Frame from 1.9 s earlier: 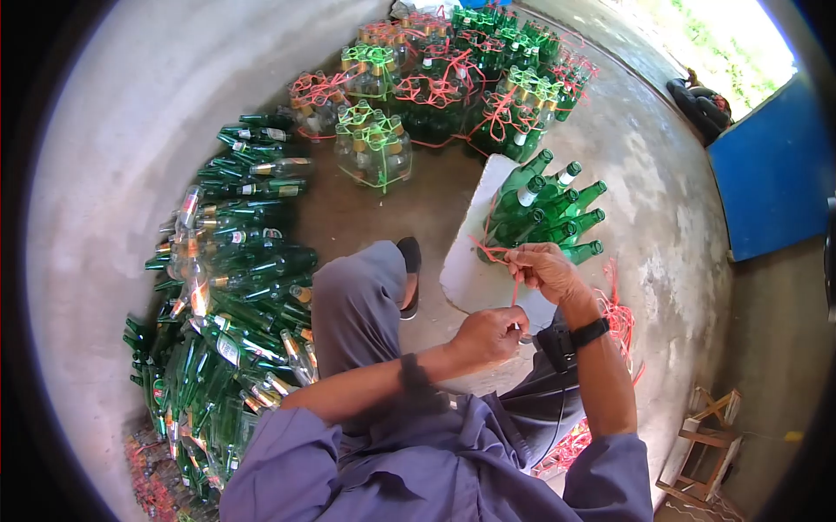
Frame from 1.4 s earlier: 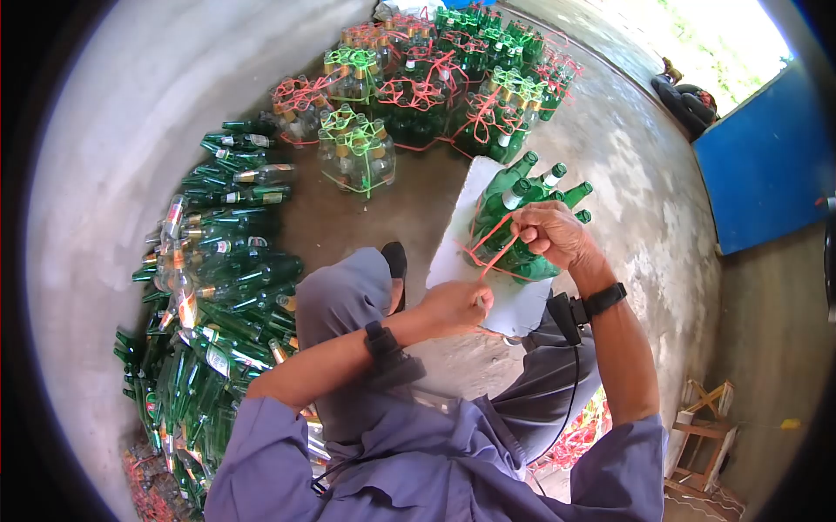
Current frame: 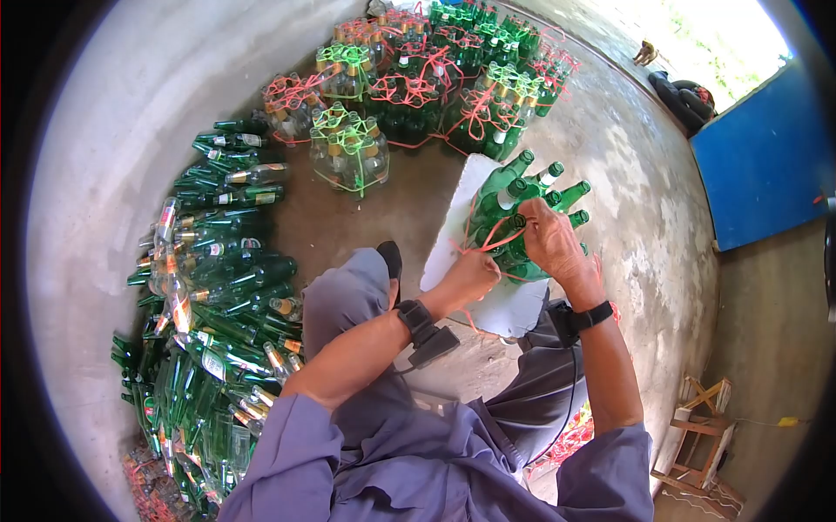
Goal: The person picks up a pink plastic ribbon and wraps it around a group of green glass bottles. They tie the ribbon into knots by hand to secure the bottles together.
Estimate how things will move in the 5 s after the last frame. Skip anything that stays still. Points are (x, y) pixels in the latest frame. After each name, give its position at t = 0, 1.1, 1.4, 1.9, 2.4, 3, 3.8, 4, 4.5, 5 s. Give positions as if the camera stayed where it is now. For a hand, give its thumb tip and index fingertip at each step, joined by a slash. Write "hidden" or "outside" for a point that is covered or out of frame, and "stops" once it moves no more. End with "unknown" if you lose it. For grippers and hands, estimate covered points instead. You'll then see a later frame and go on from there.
pink plastic ribbon: (491, 245) (485, 226) (487, 229) (511, 257) (496, 236) (502, 244) (475, 232) (466, 216) (521, 183) (611, 176)
left hand: (495, 276)/(494, 286) (464, 176)/(468, 188) (460, 164)/(464, 175) (512, 228)/(516, 240) (493, 174)/(491, 187) (492, 256)/(494, 256) (370, 225)/(375, 213) (304, 175)/(305, 172) (365, 143)/(358, 165) (550, 136)/(530, 150)
right hand: (529, 224)/(524, 212) (514, 232)/(516, 215) (514, 230)/(515, 213) (519, 233)/(516, 213) (523, 229)/(514, 209) (518, 236)/(525, 205) (541, 252)/(530, 248) (550, 250)/(535, 250) (571, 247)/(549, 251) (592, 263)/(565, 265)

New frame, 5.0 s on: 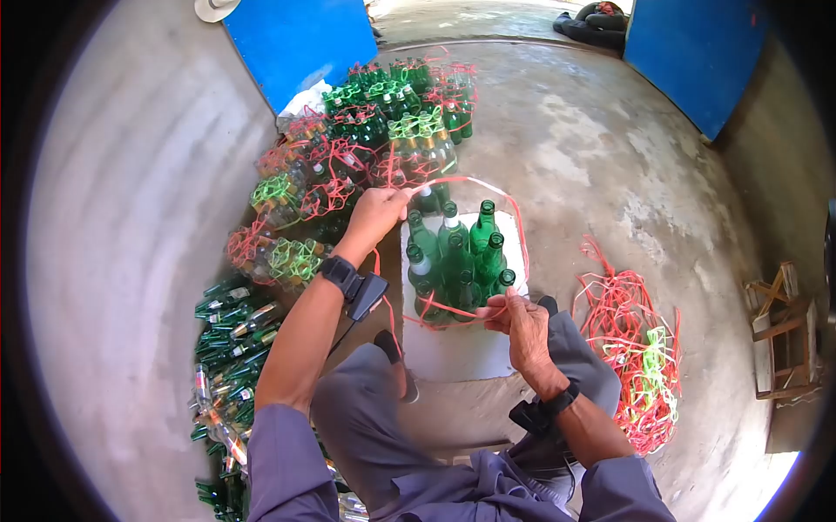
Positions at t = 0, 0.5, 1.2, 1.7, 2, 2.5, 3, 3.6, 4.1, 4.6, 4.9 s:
pink plastic ribbon: (490, 187) (464, 310) (452, 301) (435, 302) (432, 302) (433, 302) (432, 302) (436, 301) (425, 303) (431, 301) (434, 301)
left hand: (409, 192)/(401, 215) (403, 228)/(395, 245) (399, 304)/(394, 304) (439, 381)/(438, 377) (412, 326)/(412, 314) (419, 306)/(419, 306) (416, 307)/(424, 314) (420, 313)/(423, 317) (424, 315)/(431, 320) stops
right hand: (513, 289)/(490, 303) (517, 290)/(500, 297) (484, 304)/(468, 314) (427, 333)/(420, 341) (430, 335)/(427, 345) (431, 341)/(427, 351) (434, 327)/(443, 308) (438, 321)/(441, 315) (397, 255)/(419, 249) (405, 258)/(424, 268) (405, 266)/(417, 265)

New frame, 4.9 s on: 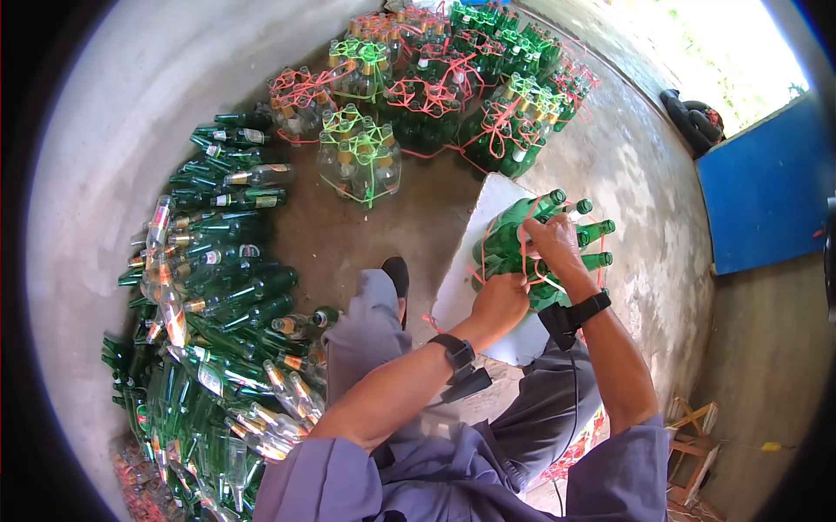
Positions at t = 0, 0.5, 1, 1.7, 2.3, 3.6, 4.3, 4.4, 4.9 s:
pink plastic ribbon: (536, 278) (540, 279) (537, 279) (540, 280) (541, 279) (548, 281) (552, 282) stops
right hand: (526, 230)/(533, 235) (534, 227)/(544, 246) (591, 253)/(604, 261) (588, 261)/(597, 262) (586, 259)/(598, 261) (599, 269)/(612, 272) (600, 262)/(618, 259) (598, 253)/(615, 247) (579, 254)/(588, 250)

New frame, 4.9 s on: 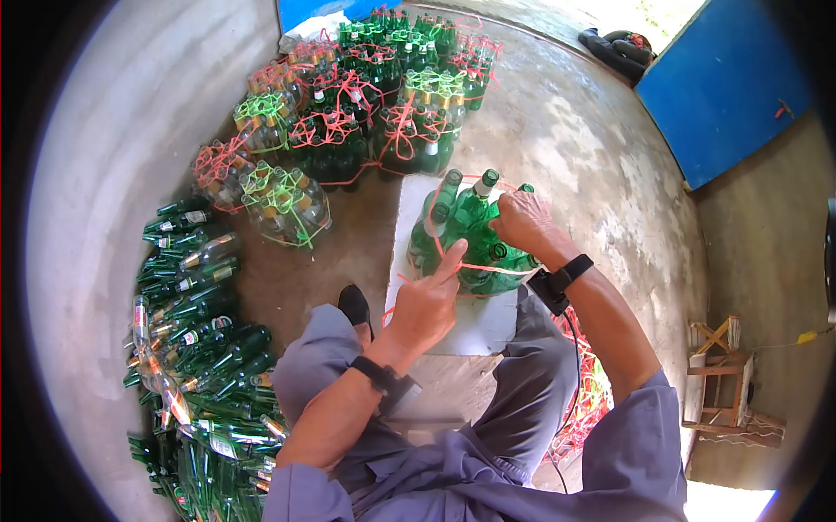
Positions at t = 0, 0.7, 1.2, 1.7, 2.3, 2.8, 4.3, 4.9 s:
pink plastic ribbon: (470, 266) (467, 267) (471, 267) (460, 275) (453, 282) (469, 272) (456, 268) (460, 268)
green glass bottle with label: hidden hidden (291, 368) (291, 368) (291, 368) (291, 368) (266, 381) (286, 360)
left hand: (448, 288)/(447, 290) (446, 291)/(448, 290) (447, 296)/(443, 300) (452, 299)/(447, 252) (458, 305)/(454, 260) (455, 305)/(451, 303) (294, 370)/(292, 369) (287, 357)/(282, 355)
right hand: (496, 227)/(506, 220) (501, 232)/(514, 227) (496, 229)/(490, 210) (486, 258)/(487, 242) (447, 303)/(449, 305) (471, 279)/(462, 287) (452, 280)/(446, 288) (454, 284)/(445, 289)

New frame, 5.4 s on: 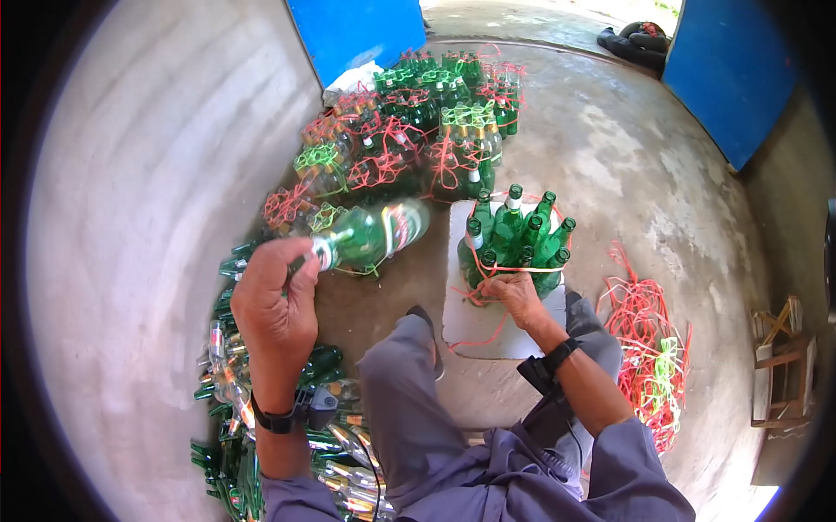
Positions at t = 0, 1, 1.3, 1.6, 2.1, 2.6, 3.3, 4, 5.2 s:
green glass bottle with label: (374, 235) (519, 231) (517, 230) (510, 235) (503, 235) (503, 235) (503, 235) (495, 237) (503, 217)
left hand: (309, 263)/(309, 247) (521, 189)/(524, 172) (518, 213)/(513, 184) (509, 247)/(507, 216) (486, 285)/(478, 279) (483, 275)/(477, 269) (482, 275)/(483, 275) stops
right hand: (489, 286)/(483, 291) (488, 285)/(480, 289) (488, 286)/(481, 291) (488, 288)/(482, 292) (491, 292)/(487, 297) (491, 292)/(486, 301) (487, 309)/(486, 317) (507, 249)/(506, 230) (495, 186)/(527, 173)

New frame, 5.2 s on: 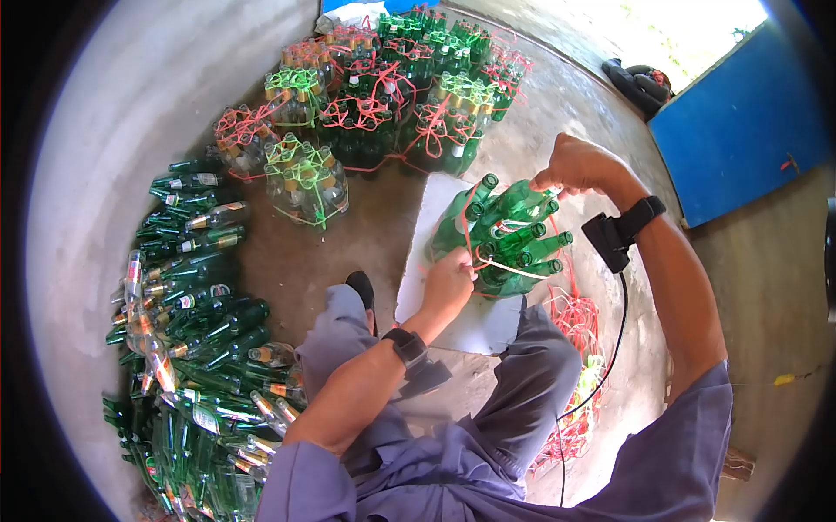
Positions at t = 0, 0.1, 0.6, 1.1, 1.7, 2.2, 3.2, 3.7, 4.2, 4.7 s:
green glass bottle with label: (512, 213) (514, 210) (514, 216) (506, 221) (498, 221) (494, 221) (491, 224) (490, 233) (486, 225) (497, 231)
left hand: (468, 269)/(472, 269) (468, 269)/(472, 269) (471, 271)/(472, 274) (472, 271)/(474, 275) (469, 263)/(472, 267) (468, 266)/(473, 267) (466, 267)/(470, 270) (468, 272)/(473, 276) (466, 270)/(472, 272) (484, 284)/(487, 286)
right hand: (534, 184)/(566, 182) (539, 187)/(571, 186) (535, 198)/(562, 177) (509, 207)/(525, 181) (514, 204)/(535, 201) (506, 210)/(526, 196) (500, 214)/(518, 201) (489, 226)/(504, 229) (485, 218)/(491, 220) (508, 233)/(514, 237)

